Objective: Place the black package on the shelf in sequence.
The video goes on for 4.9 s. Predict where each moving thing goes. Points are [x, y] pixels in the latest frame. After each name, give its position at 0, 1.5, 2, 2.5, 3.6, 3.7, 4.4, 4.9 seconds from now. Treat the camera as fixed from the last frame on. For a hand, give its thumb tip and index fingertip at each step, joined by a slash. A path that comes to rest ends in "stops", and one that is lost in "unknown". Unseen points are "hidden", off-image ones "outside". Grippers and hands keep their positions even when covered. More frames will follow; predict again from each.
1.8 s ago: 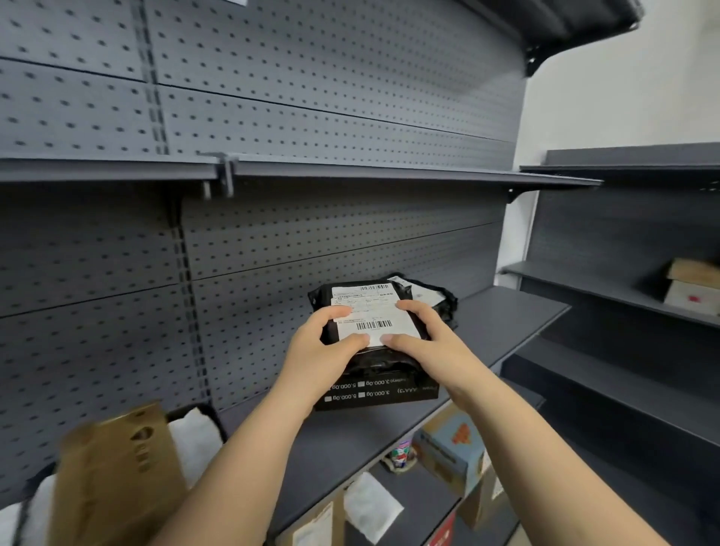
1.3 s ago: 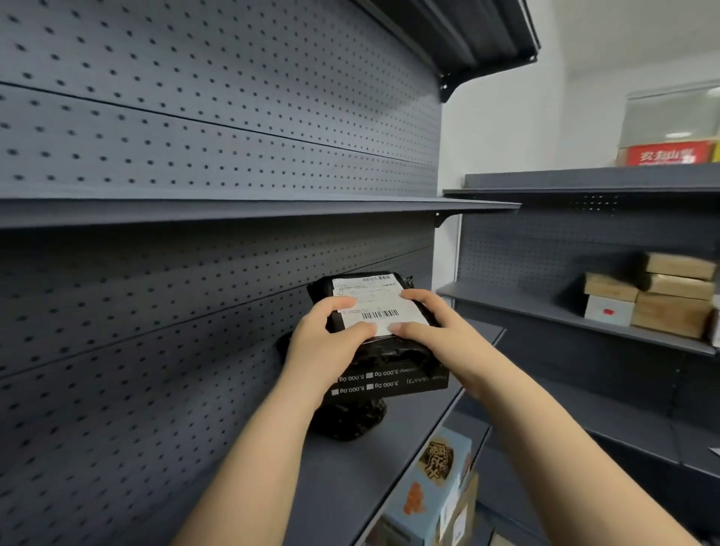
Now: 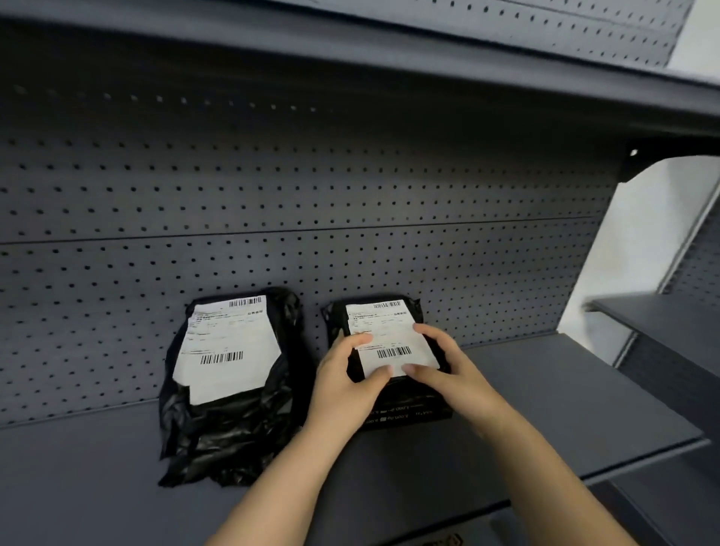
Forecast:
flat black package with white label and printed edge: [386, 358] [364, 392] [350, 422] stops
left hand: [385, 368]/[376, 336] [382, 394]/[361, 357] [365, 319]/[345, 271] [111, 329]/[79, 258] unknown
right hand: [405, 369]/[410, 328] [388, 392]/[396, 352] [379, 322]/[389, 267] [156, 323]/[163, 239] unknown

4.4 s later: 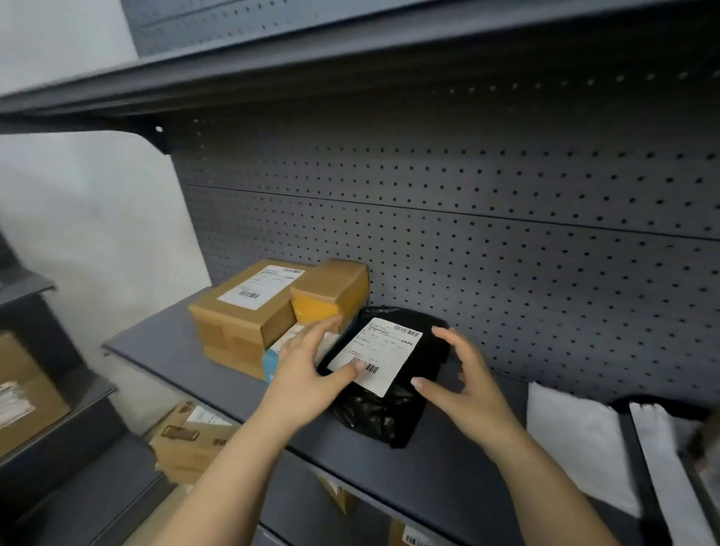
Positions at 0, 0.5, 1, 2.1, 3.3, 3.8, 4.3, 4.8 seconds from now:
crinkled black plastic package with white label: [385, 369] [386, 368] [388, 368] [450, 350] hidden hidden hidden hidden
left hand: [365, 362]/[345, 314] [379, 389]/[371, 338] [378, 394]/[378, 340] [436, 382]/[443, 309] unknown
right hand: [412, 382]/[430, 326] [376, 387]/[399, 345] [380, 386]/[398, 352] [440, 373]/[461, 330] unknown

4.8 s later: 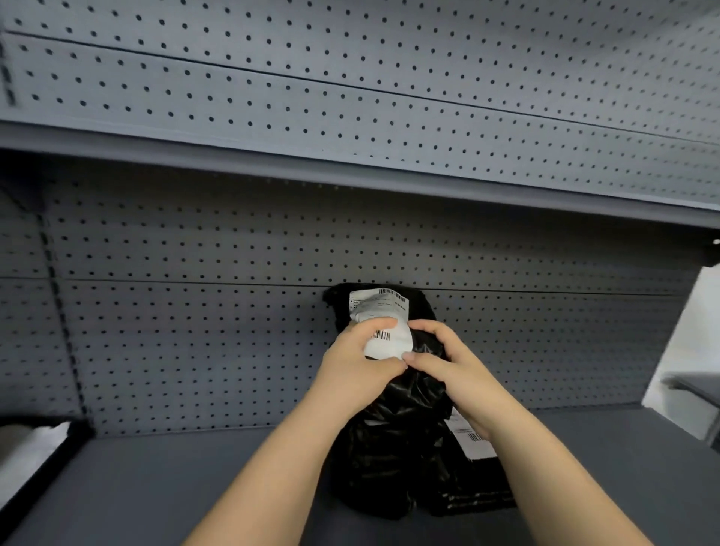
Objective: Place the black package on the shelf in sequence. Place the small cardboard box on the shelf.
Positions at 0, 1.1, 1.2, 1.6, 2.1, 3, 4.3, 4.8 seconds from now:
crinkled black plastic package with white label: [388, 347] [381, 360] stops
left hand: [405, 360]/[400, 320] [359, 334]/[343, 292] [326, 326]/[312, 285] [10, 347]/outside unknown
right hand: [404, 353]/[404, 324] [397, 337]/[405, 289] [372, 339]/[381, 284] [129, 374]/[153, 288] outside outside outside outside

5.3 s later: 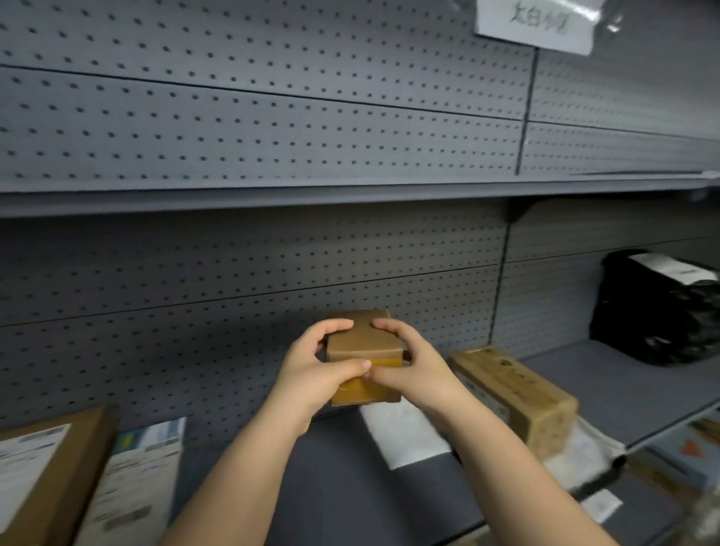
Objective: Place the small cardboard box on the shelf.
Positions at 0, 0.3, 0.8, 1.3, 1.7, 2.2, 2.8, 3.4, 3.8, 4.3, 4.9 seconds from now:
small cardboard box with yellow tape: [364, 356] [498, 342] [667, 318] [674, 280] [680, 258] [676, 244] [645, 246] [644, 251] stops
left hand: [368, 365]/[356, 321] [522, 351]/[503, 310] [712, 315]/[685, 284] [707, 271]/[681, 247] [709, 245]/[689, 228] [715, 234]/[696, 218] [693, 234]/[668, 216] [703, 241]/[657, 217] [706, 228]/[664, 208] outside/[685, 215] [712, 305]/[667, 265]
right hand: [361, 373]/[370, 323] [513, 359]/[515, 310] [699, 326]/[698, 287] [698, 278]/[702, 250] [697, 254]/[704, 230] [707, 242]/[698, 221] [688, 239]/[678, 220] [695, 245]/[685, 222] [709, 237]/[699, 210] outside/[719, 212] [702, 310]/[707, 260]

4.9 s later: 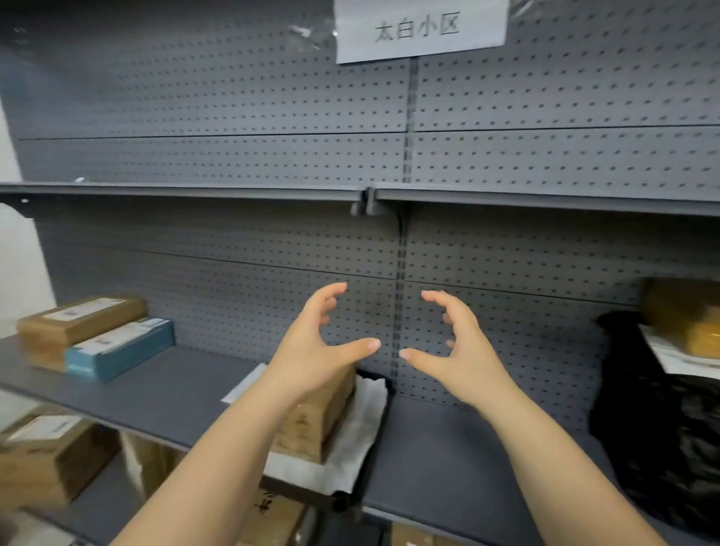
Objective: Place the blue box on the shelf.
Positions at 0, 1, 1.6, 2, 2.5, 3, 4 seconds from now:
blue box with white label: [119, 347] [119, 347] [119, 347] [119, 347] [130, 344] [139, 342] [188, 317]
left hand: [377, 339]/[346, 282] [133, 307]/[117, 275] [75, 332]/[77, 304] [67, 354]/[78, 323] [94, 351]/[108, 323] [107, 354]/[126, 329] [137, 339]/[180, 304]
right hand: [398, 350]/[419, 292] [148, 312]/[174, 275] [94, 333]/[119, 301] [75, 356]/[104, 322] [86, 360]/[114, 331] [85, 365]/[126, 334] [120, 350]/[189, 310]

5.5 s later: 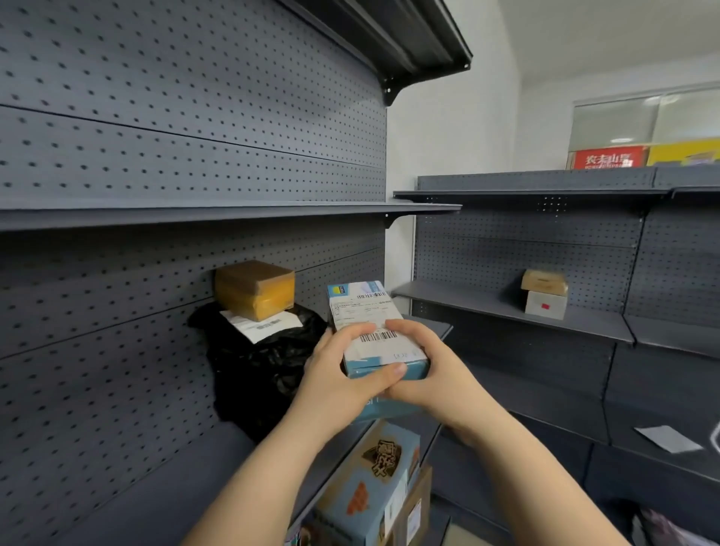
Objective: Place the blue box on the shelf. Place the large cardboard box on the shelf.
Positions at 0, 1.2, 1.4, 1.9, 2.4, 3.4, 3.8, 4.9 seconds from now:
blue box with white label: [375, 341] [341, 329] [342, 327] [355, 323] [383, 313] hidden hidden hidden
left hand: [401, 368]/[380, 323] [363, 336]/[342, 321] [357, 337]/[342, 321] [366, 322]/[342, 307] [367, 283]/[348, 266] unknown
right hand: [378, 391]/[384, 326] [364, 355]/[348, 330] [363, 351]/[345, 326] [367, 334]/[359, 303] [369, 298]/[361, 259] unknown

